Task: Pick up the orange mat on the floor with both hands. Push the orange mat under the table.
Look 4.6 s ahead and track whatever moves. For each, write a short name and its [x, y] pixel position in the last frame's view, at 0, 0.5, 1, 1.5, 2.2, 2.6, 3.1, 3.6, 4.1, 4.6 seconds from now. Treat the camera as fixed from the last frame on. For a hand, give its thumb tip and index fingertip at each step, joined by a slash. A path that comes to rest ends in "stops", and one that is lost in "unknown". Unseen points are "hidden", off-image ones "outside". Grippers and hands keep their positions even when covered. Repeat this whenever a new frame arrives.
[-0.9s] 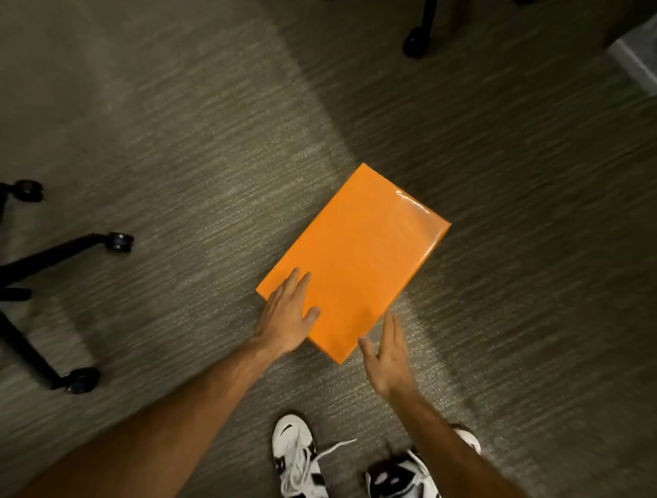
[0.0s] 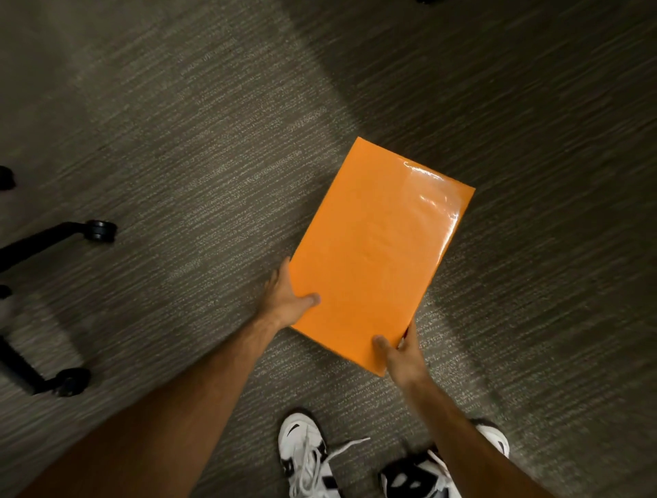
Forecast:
orange box-shaped mat: [376, 254] [514, 254] outside outside outside outside outside outside outside outside
left hand: [322, 297]/[286, 258] [426, 293]/[384, 233] outside/[629, 105] outside outside outside outside outside outside outside
right hand: [378, 337]/[405, 311] [498, 368]/[515, 345] outside outside outside outside outside outside outside outside

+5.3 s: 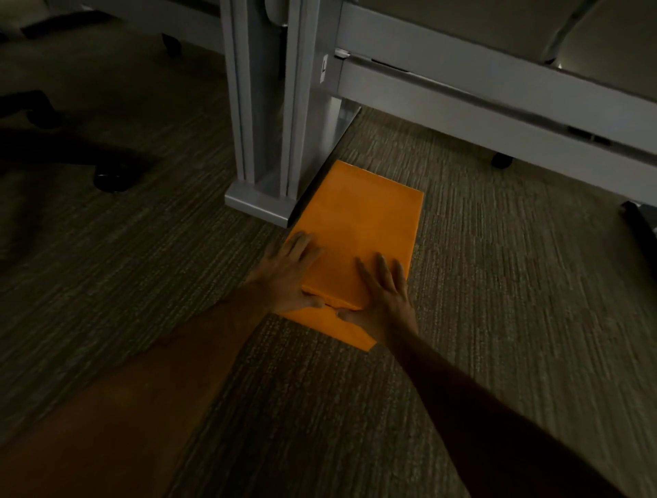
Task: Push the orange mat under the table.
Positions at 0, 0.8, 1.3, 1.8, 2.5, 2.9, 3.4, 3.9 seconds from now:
orange box-shaped mat: [353, 241] [352, 242] [342, 230] [334, 211] [331, 219] [330, 219] [331, 221] [333, 224]
left hand: [323, 306]/[319, 245] [316, 284]/[277, 246] [309, 270]/[274, 237] [301, 242]/[269, 216] [294, 258]/[260, 231] [294, 256]/[259, 229] [297, 253]/[259, 228] [292, 255]/[280, 226]
right hand: [337, 318]/[365, 259] [366, 290]/[403, 271] [354, 280]/[392, 256] [341, 256]/[381, 231] [338, 271]/[379, 244] [334, 271]/[375, 244] [336, 269]/[377, 243] [342, 265]/[372, 254]

